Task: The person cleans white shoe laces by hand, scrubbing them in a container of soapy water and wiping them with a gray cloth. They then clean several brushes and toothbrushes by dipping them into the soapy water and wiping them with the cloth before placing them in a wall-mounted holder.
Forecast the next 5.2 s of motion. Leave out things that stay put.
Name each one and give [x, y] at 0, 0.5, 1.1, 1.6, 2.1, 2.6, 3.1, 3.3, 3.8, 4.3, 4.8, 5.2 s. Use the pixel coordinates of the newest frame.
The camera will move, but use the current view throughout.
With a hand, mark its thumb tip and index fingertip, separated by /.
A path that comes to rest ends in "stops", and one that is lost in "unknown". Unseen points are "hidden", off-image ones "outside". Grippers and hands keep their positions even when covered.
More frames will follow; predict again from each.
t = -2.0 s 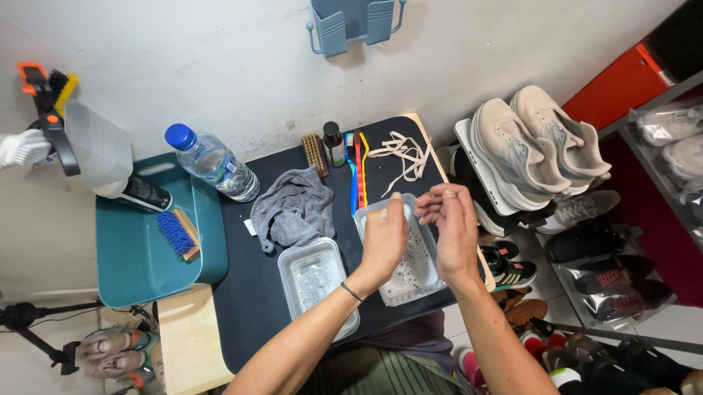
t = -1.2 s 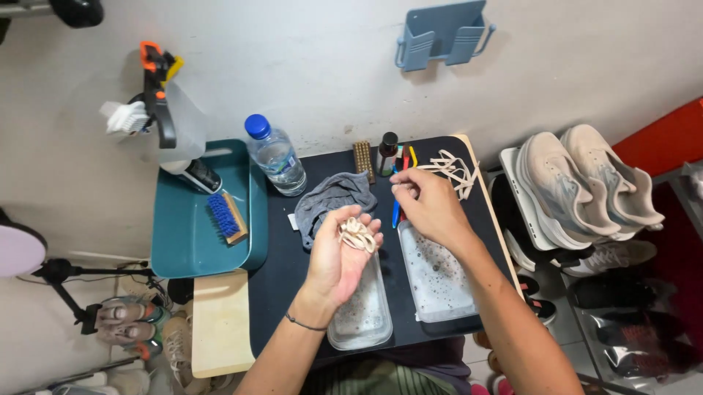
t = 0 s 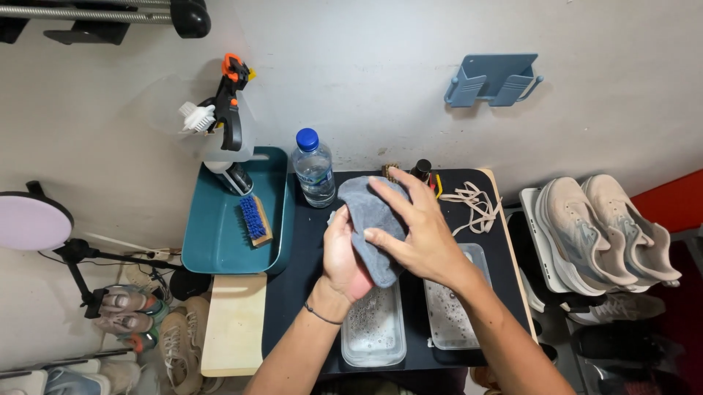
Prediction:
gray cloth: [371, 223] [375, 205] [379, 198] [367, 208] [406, 203] [396, 205] [397, 176] [355, 197] [373, 213] [420, 216] [402, 223] [412, 207]
left hand: [356, 199]/[387, 194] [347, 208]/[377, 200] [368, 172]/[380, 152] [363, 179]/[379, 187] [394, 209]/[396, 164] [409, 249]/[420, 208] [397, 254]/[413, 227] [401, 262]/[415, 241] [409, 286]/[410, 272] [370, 220]/[402, 150] [376, 201]/[384, 146] [412, 234]/[392, 151]
right hand: [366, 232]/[371, 182] [418, 196]/[393, 181] [401, 196]/[410, 141] [390, 214]/[423, 167] [410, 196]/[419, 192] [378, 213]/[397, 175] [394, 186]/[404, 149] [343, 216]/[353, 185] [369, 229]/[360, 207] [386, 222]/[379, 203] [374, 218]/[381, 211] [399, 202]/[402, 187]

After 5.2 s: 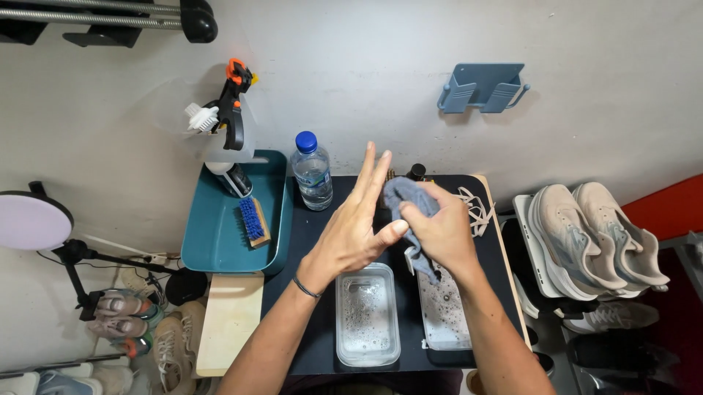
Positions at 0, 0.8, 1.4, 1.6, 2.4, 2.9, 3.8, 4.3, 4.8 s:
gray cloth: [410, 208] [377, 200] [376, 206] [375, 204] [387, 201] [377, 210] [374, 215] [372, 212] [367, 215]
left hand: [409, 230]/[391, 153] [382, 184]/[389, 165] [365, 168]/[376, 202] [363, 169]/[374, 198] [314, 179]/[357, 169] [334, 180]/[352, 161] [363, 175]/[374, 198] [359, 172]/[371, 196] [356, 170]/[365, 198]
right hand: [398, 203]/[400, 189] [378, 211]/[406, 167] [403, 210]/[409, 182] [403, 205]/[406, 181] [373, 193]/[373, 183] [383, 161]/[382, 186] [411, 195]/[420, 156] [409, 190]/[405, 160] [402, 190]/[392, 171]

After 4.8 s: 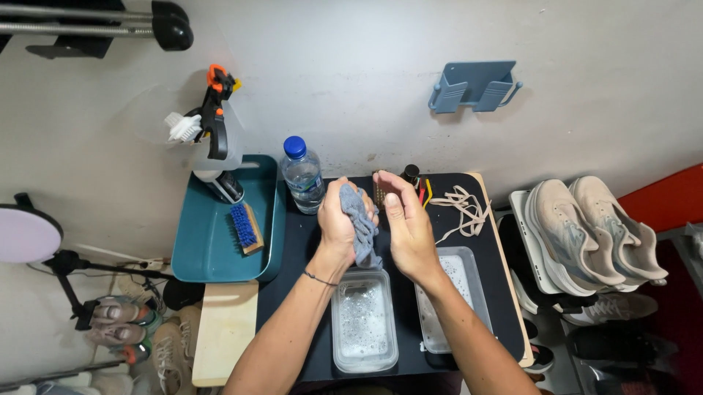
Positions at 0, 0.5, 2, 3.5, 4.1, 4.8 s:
white shoelace: hidden hidden [362, 229] [395, 183] [456, 179] [466, 192]
gray cloth: [358, 219] [363, 217] [355, 233] [371, 235] stops
left hand: [346, 174]/[355, 203] [343, 172]/[373, 184] [348, 220]/[340, 211] [374, 188]/[377, 191] [454, 196]/[459, 189] [400, 208]/[405, 199]
right hand: [392, 194]/[382, 175] [369, 216]/[367, 185] [377, 232]/[374, 229] [421, 179]/[425, 168] [451, 186]/[458, 174] [472, 205]/[466, 196]

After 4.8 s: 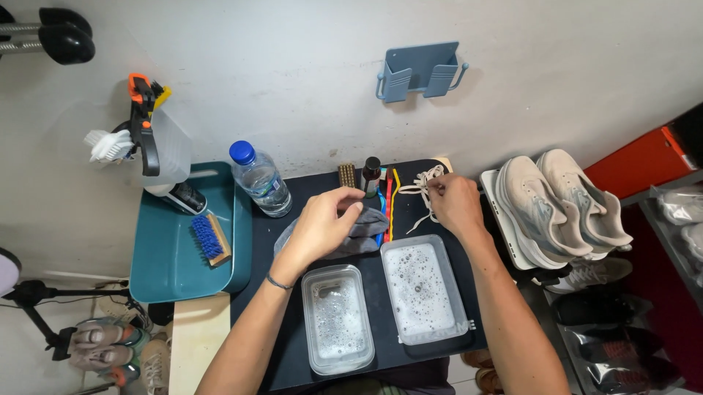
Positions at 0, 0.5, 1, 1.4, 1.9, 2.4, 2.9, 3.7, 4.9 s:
gray cloth: [354, 230] [340, 235] [311, 222] [299, 222] [304, 205] [314, 209] [305, 232] [332, 208] [316, 208]
left hand: [359, 206]/[364, 195] [318, 229]/[321, 207] [280, 193]/[320, 176] [257, 202]/[294, 166] [241, 218]/[294, 162] [225, 206]/[298, 162] [289, 190]/[291, 175] [330, 232]/[313, 185] [281, 213]/[307, 189]
right hand: [437, 192]/[431, 184] [366, 237]/[375, 228] [326, 201]/[312, 201] [298, 229]/[309, 191] [325, 194]/[315, 179] [326, 183]/[314, 186] [345, 195]/[307, 183] [348, 185]/[373, 157] [346, 183]/[332, 172]

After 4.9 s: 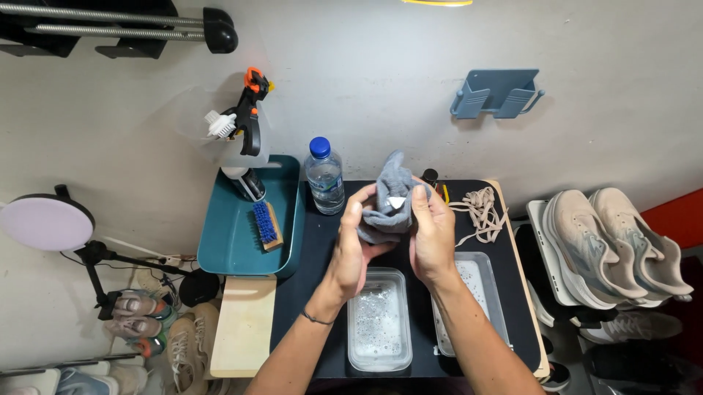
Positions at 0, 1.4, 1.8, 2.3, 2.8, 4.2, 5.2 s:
gray cloth: [389, 202] [372, 206] [371, 212] [354, 209] [362, 223] stops
wooden brush with tan bristles: [397, 186] [397, 186] [397, 186] [397, 186] [397, 186] [397, 186] [405, 204]
clear plastic container: [379, 319] [379, 319] [379, 319] [379, 319] [379, 319] [358, 313] [359, 315]
left hand: [357, 201]/[376, 185] [371, 182]/[381, 200] [336, 198]/[343, 175] [351, 262]/[347, 257] [346, 287]/[347, 289] [338, 274]/[326, 256] [350, 244]/[344, 226]
right hand: [416, 184]/[402, 172] [381, 198]/[378, 168] [377, 194]/[369, 180] [353, 207]/[368, 200] [461, 246]/[454, 241] [428, 231]/[427, 220] [410, 221]/[423, 188]

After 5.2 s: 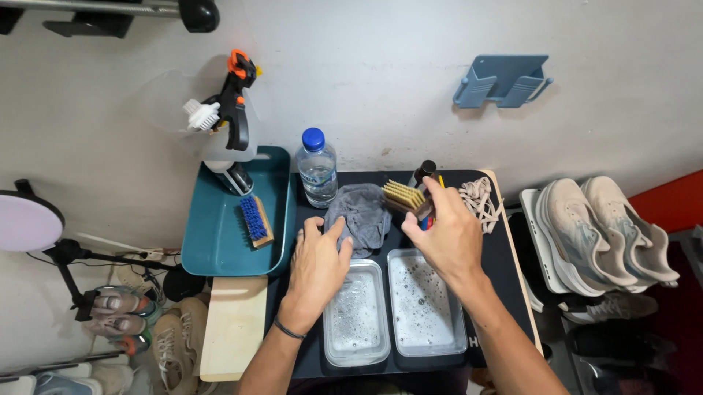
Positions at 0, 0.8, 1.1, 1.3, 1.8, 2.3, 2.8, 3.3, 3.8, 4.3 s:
gray cloth: [359, 216] [367, 215] [377, 213] [378, 220] [374, 222] [376, 225] [378, 227] [373, 222] stops
wooden brush with tan bristles: [405, 199] [423, 281] [422, 279] [422, 278] [418, 286] [422, 286] [424, 291] [427, 291] [441, 284] [440, 293]
left hand: [347, 241]/[340, 221] [356, 229]/[343, 230] [371, 221]/[358, 219] [364, 209]/[359, 208] [360, 222]/[354, 206] [372, 205]/[378, 210] [368, 221]/[376, 211] [351, 229]/[359, 224] [350, 237]/[358, 233] [354, 239]/[363, 237]
right hand: [410, 216]/[424, 182] [415, 294]/[429, 271] [417, 295]/[431, 272] [420, 292]/[429, 271] [412, 298]/[424, 274] [415, 295]/[430, 275] [417, 309]/[434, 287] [416, 304]/[436, 286] [431, 296]/[448, 279] [432, 301]/[451, 287]

